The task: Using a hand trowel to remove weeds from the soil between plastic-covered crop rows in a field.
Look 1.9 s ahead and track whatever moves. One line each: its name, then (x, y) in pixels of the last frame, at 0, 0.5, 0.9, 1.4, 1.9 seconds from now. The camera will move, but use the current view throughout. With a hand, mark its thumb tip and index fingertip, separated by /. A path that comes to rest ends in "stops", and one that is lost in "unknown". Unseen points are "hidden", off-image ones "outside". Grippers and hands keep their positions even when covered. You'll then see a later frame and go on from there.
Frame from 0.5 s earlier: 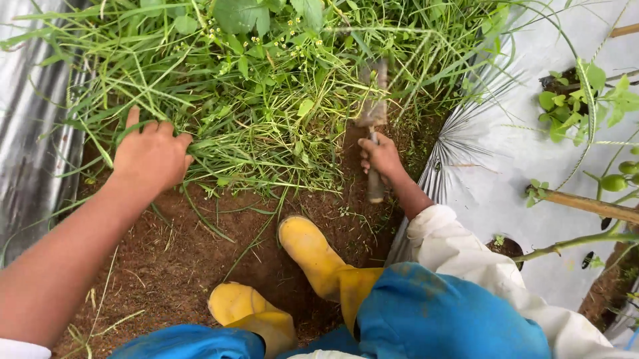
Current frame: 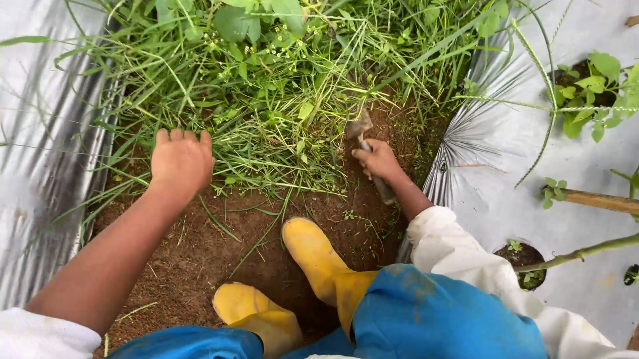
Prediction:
metal hand trowel with wooden handle: (360, 140) (354, 141) (355, 140) (358, 138) (337, 165)
left hand: (209, 161)/(198, 145) (222, 171)/(205, 151) (205, 173)/(200, 158) (218, 165)/(211, 148) (274, 201)/(282, 155)
right hand: (356, 153)/(360, 156) (354, 159)/(357, 160) (353, 156)/(357, 155) (348, 150)/(348, 151) (330, 183)/(337, 183)

